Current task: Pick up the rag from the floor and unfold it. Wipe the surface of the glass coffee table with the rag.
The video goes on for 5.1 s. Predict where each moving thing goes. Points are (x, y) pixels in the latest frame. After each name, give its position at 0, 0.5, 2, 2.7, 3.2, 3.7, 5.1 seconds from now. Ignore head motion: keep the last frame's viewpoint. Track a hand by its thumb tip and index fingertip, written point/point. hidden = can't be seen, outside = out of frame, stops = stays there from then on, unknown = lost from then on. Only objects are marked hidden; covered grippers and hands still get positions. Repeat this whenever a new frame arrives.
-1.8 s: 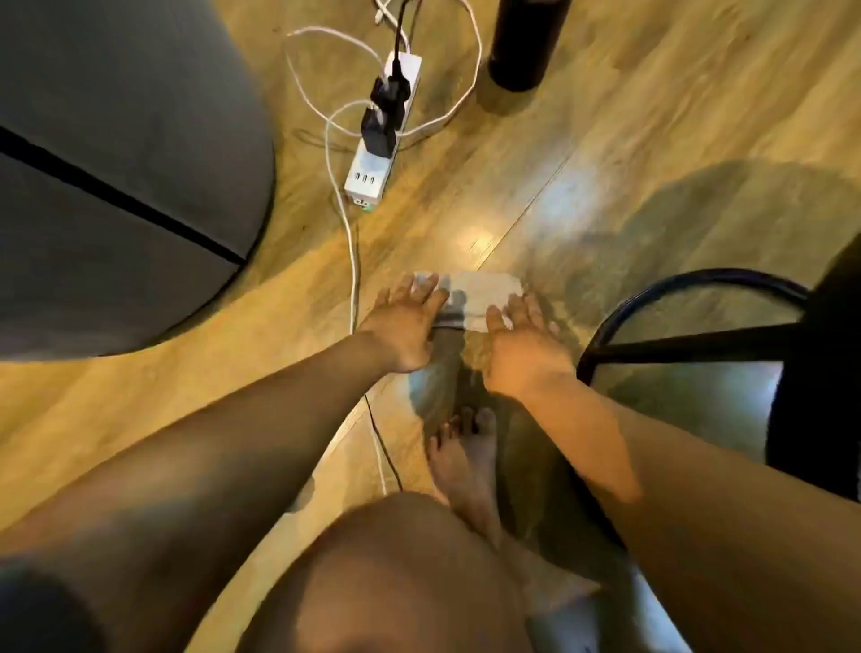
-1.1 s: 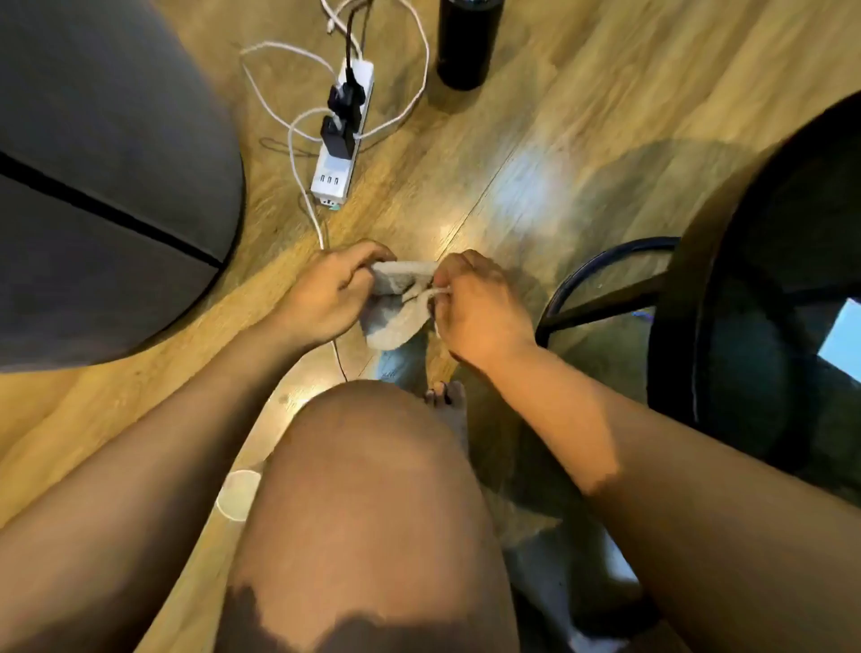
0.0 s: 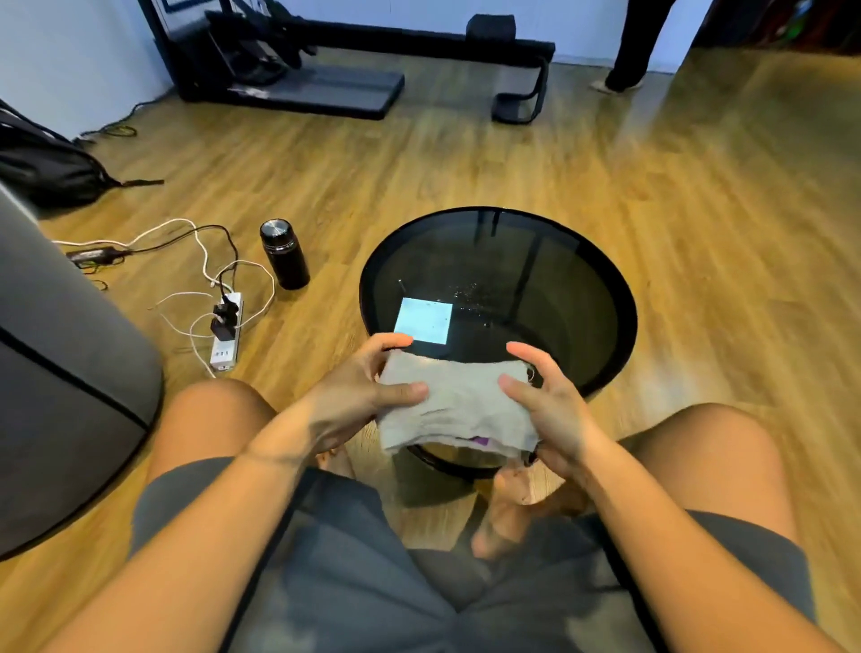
light grey rag: (457, 404) (462, 407) (552, 342) (600, 327) (543, 364) (451, 359) (534, 311)
left hand: (434, 388)/(417, 349) (441, 412)/(428, 408) (462, 391)/(420, 315) (460, 395)/(426, 321) (460, 390)/(422, 322) (453, 397)/(413, 312) (427, 312)/(399, 283)
right hand: (494, 387)/(498, 357) (487, 407)/(492, 396) (544, 353)/(572, 335) (582, 344)/(612, 339) (536, 376)/(553, 354) (435, 365)/(460, 351) (508, 322)/(533, 320)

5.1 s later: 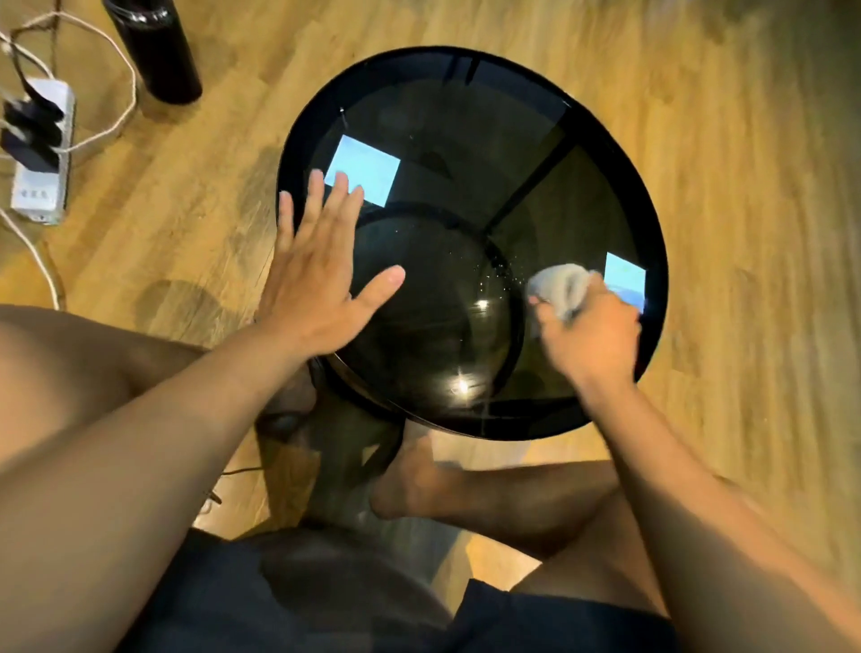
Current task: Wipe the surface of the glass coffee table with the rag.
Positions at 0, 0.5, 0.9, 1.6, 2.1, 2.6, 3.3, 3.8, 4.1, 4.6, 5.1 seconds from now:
light grey rag: (558, 292) (668, 315) (359, 322) (365, 276) (570, 259) (627, 264) (554, 213) (333, 164) (580, 196) (304, 125) (590, 147)
left hand: (399, 266)/(355, 188) (386, 254)/(361, 188) (358, 229)/(346, 172) (356, 232)/(350, 177) (368, 235)/(353, 179) (365, 226)/(350, 172) (352, 225)/(331, 167) (330, 214)/(302, 157) (368, 210)/(341, 140) (347, 202)/(310, 142) (355, 208)/(321, 145)
right hand: (517, 301)/(550, 300) (635, 321)/(664, 337) (328, 340)/(362, 313) (358, 291)/(385, 280) (539, 268)/(565, 278) (607, 271)/(641, 286) (539, 226)/(570, 232) (323, 185)/(345, 181) (560, 207)/(588, 221) (312, 155)/(325, 149) (567, 167)/(587, 176)

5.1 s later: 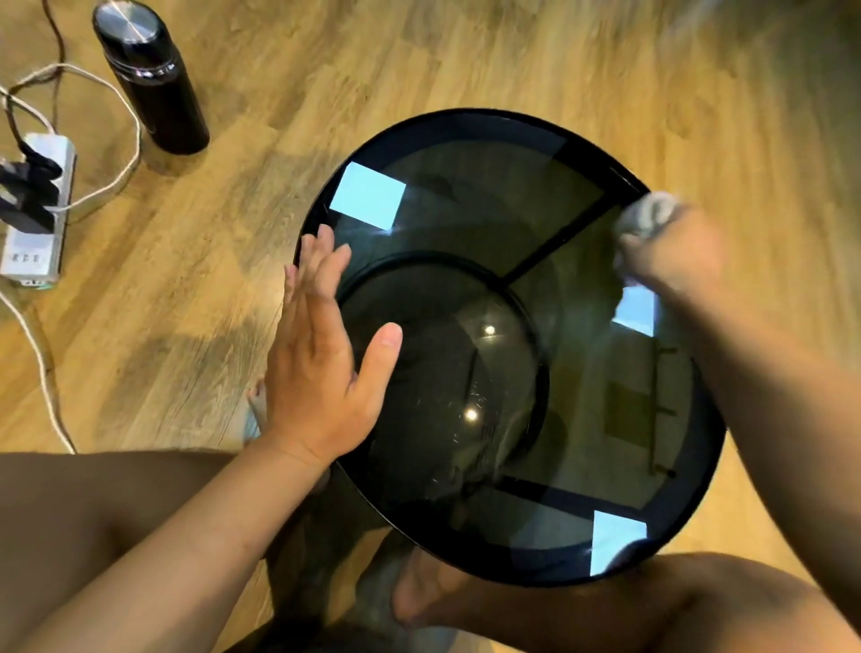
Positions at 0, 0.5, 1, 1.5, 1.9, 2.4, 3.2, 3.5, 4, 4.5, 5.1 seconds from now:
light grey rag: (644, 222) (523, 191) (402, 150) (666, 192) (428, 109) (559, 124) (411, 114) (321, 372) (435, 110) (425, 352) (413, 536)
left hand: (384, 319)/(344, 245) (385, 326)/(356, 268) (388, 321)/(355, 261) (392, 321)/(365, 273) (390, 327)/(366, 272) (391, 318)/(365, 264) (351, 301)/(322, 247) (234, 244)/(260, 221) (358, 307)/(336, 249) (376, 300)/(364, 243) (384, 305)/(371, 244)
right hand: (619, 244)/(639, 251) (530, 213)/(555, 219) (390, 177)/(412, 160) (640, 218)/(662, 217) (415, 112)/(438, 111) (543, 142)/(555, 147) (424, 120)/(435, 108) (337, 411)/(319, 365) (449, 138)/(469, 124) (425, 354)/(425, 319) (444, 563)/(416, 492)

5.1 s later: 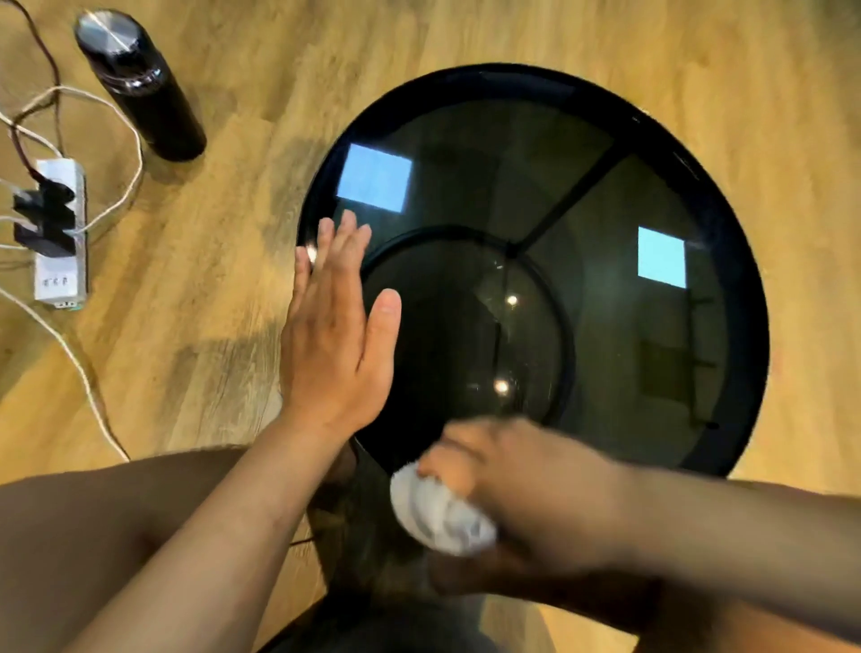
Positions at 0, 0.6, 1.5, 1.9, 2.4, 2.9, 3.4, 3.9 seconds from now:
light grey rag: (439, 512) (516, 58) hidden hidden hidden (580, 183) (598, 417) hidden
right hand: (470, 536)/(438, 470) (536, 125)/(537, 84) unknown

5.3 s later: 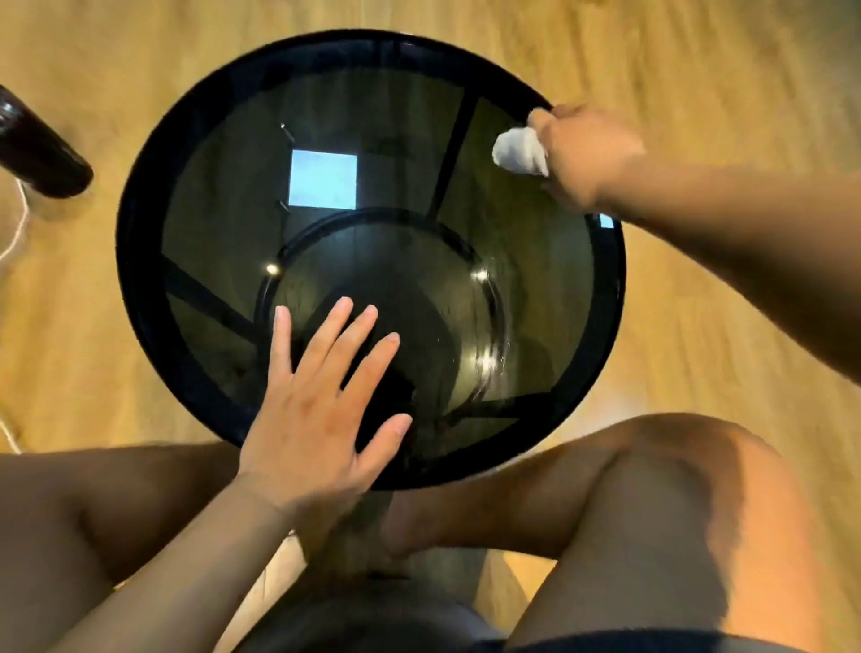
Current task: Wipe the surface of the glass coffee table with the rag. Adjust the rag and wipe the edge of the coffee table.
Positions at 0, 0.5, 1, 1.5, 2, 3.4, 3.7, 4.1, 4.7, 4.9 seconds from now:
light grey rag: (521, 152) (557, 335) (564, 132) (530, 384) (138, 389) (383, 579) (336, 510) (184, 367) (131, 339) (80, 384)
left hand: (401, 410)/(387, 342) (402, 416)/(386, 342) (398, 407)/(378, 334) (373, 385)/(357, 325) (103, 383)/(100, 341) (314, 562)/(330, 540) (209, 435)/(242, 436) (141, 376)/(150, 381) (107, 376)/(87, 368) (110, 400)/(113, 372)
right hand: (558, 163)/(546, 113) (592, 324)/(567, 291) (584, 173)/(596, 118) (515, 420)/(542, 396) (126, 462)/(151, 406) (456, 533)/(440, 514) (359, 492)/(344, 473) (140, 328)/(147, 313) (112, 327)/(98, 293) (66, 364)/(33, 322)

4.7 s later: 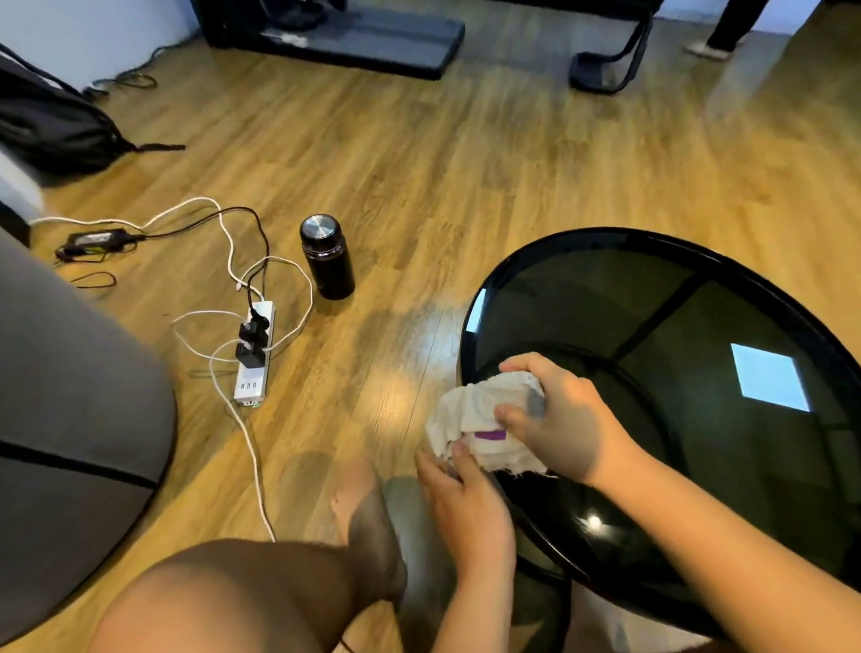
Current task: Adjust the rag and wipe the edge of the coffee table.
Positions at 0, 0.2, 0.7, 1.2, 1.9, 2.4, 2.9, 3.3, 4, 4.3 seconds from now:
light grey rag: (484, 421) (481, 448) (474, 427) (452, 438) (433, 368) (447, 352) (530, 232) (479, 271) (479, 278) (513, 244)
left hand: (452, 444)/(422, 433) (449, 464)/(448, 442) (444, 447)/(454, 435) (380, 434)/(397, 422) (392, 425)/(397, 408) (437, 383)/(435, 364) (478, 299)/(469, 297) (464, 278)/(452, 275) (469, 280)/(451, 275) (481, 284)/(464, 277)
right hand: (496, 412)/(492, 386) (476, 432)/(460, 398) (483, 467)/(461, 436) (461, 478)/(474, 464) (431, 362)/(443, 351) (438, 342)/(456, 325) (540, 215)/(562, 223) (467, 245)/(483, 265) (468, 270)/(490, 278) (512, 232)/(522, 241)

